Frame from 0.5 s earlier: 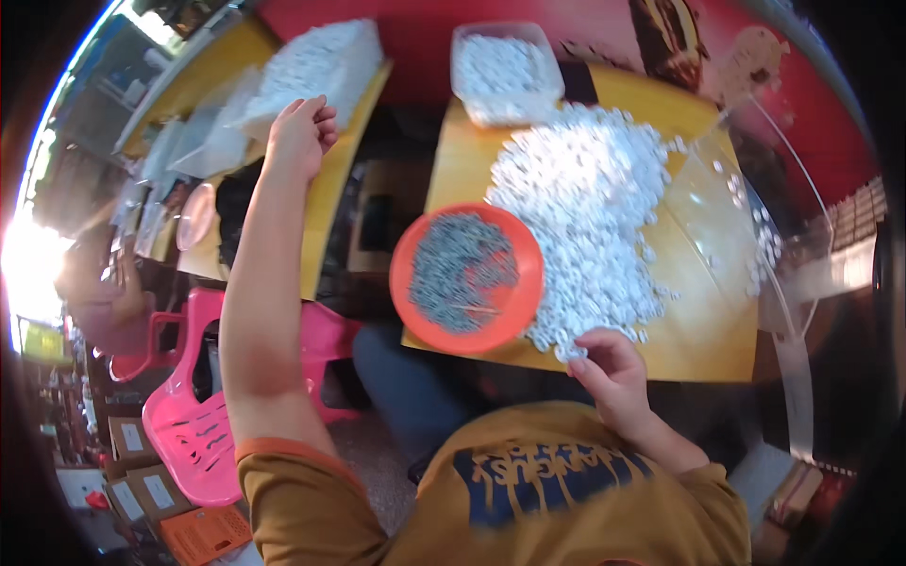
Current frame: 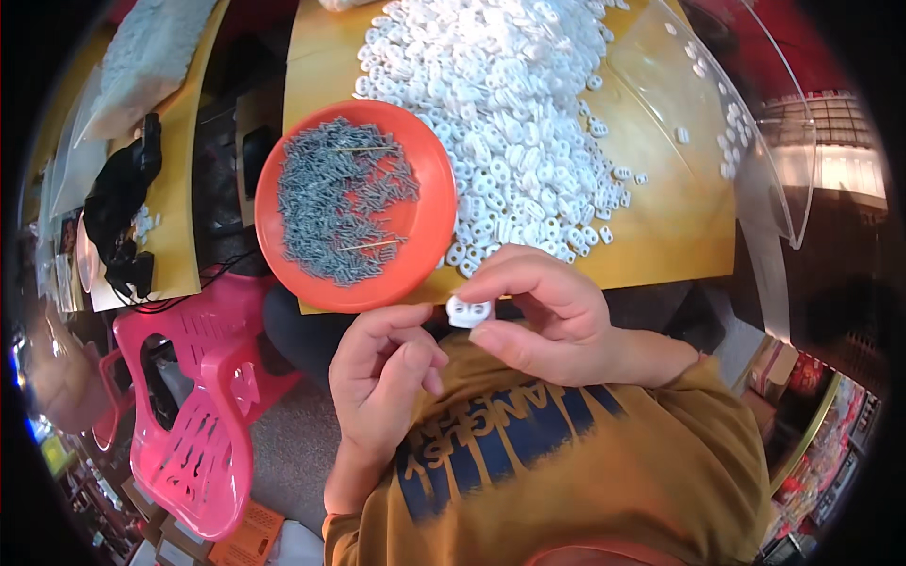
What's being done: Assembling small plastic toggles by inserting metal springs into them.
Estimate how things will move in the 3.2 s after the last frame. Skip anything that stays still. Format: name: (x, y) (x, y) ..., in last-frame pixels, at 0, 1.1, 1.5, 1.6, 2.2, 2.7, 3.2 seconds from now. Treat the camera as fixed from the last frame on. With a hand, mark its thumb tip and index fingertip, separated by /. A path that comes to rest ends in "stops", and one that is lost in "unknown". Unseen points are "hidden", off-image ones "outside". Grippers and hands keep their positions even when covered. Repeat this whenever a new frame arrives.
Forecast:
white plastic toggle: (469, 310) (563, 266) (535, 285) (553, 277) (788, 59) hidden hidden
left hand: (415, 343)/(418, 306) (431, 192)/(428, 158) (519, 285)/(512, 267) (542, 273)/(530, 258) (774, 57)/(761, 42) (510, 276)/(516, 250) (545, 315)/(554, 296)
right hand: (488, 337)/(466, 295) (568, 285)/(563, 255) (548, 300)/(539, 276) (561, 293)/(556, 267) (632, 249)/(633, 232) (642, 191)/(646, 178) (640, 175)/(645, 173)

